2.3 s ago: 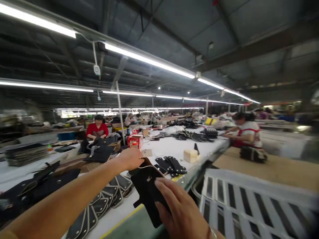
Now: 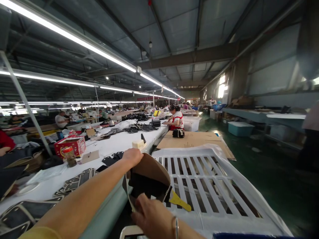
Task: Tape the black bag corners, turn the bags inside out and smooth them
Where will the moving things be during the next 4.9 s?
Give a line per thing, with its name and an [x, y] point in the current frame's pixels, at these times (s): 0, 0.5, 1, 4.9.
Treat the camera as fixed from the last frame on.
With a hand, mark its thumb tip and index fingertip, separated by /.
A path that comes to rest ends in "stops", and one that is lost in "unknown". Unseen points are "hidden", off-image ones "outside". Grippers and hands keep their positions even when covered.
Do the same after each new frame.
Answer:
black bag shell with tan interior: [147, 183] [155, 182] [164, 206] outside
left hand: [144, 155]/[138, 157] [147, 153]/[141, 158] [156, 165]/[149, 169] [127, 225]/[130, 230]
right hand: [136, 213]/[136, 207] [187, 171]/[184, 175] [201, 198]/[200, 199] [167, 223]/[165, 228]

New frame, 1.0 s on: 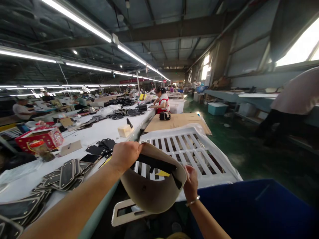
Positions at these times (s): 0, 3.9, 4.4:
black bag shell with tan interior: [152, 179] [145, 218] [140, 214]
left hand: [142, 145]/[135, 150] [121, 200]/[124, 203] [108, 199]/[118, 199]
right hand: [185, 167]/[184, 168] [156, 191]/[155, 195] [157, 193]/[154, 193]

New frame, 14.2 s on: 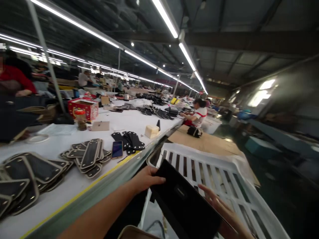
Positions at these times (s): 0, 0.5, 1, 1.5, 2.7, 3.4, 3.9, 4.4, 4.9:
black bag shell with tan interior: [137, 234] [137, 234] [137, 234] outside outside outside outside outside outside
black bag liner with white-edged base: [183, 201] [184, 223] [183, 230] [185, 232] outside outside outside outside outside
left hand: [168, 183]/[168, 184] [174, 199]/[172, 197] [164, 212]/[162, 194] outside outside outside outside outside outside
right hand: [212, 196]/[201, 189] [196, 228]/[186, 208] outside/[196, 225] outside/[201, 225] outside outside outside outside outside

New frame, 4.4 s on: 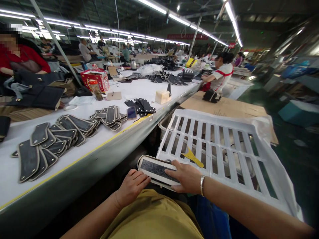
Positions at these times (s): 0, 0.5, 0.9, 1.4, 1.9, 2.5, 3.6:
black bag shell with tan interior: [160, 186] [160, 185] [161, 185] [162, 185] [165, 183] [168, 185] [163, 182]
black bag liner with white-edged base: [160, 172] [161, 171] [163, 171] [163, 171] [165, 169] [171, 172] [167, 171]
left hand: [146, 182]/[151, 179] [147, 180]/[152, 177] [150, 156]/[150, 157] [149, 155]/[145, 158] [149, 161]/[149, 154] [172, 187]/[175, 188] [180, 194]/[188, 175]
right hand: [175, 187]/[166, 170] [175, 186]/[166, 170] [176, 187]/[167, 170] [178, 184]/[168, 170] [176, 182]/[167, 168] [183, 168]/[174, 158] [197, 184]/[204, 194]

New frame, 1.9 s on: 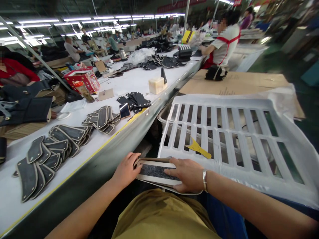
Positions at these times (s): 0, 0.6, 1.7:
black bag liner with white-edged base: [162, 173] [169, 177] [165, 175]
left hand: [142, 166]/[143, 158] [172, 193]/[175, 193] [182, 199]/[190, 177]
right hand: [176, 188]/[164, 172] [181, 173]/[170, 160] [202, 186]/[211, 197]

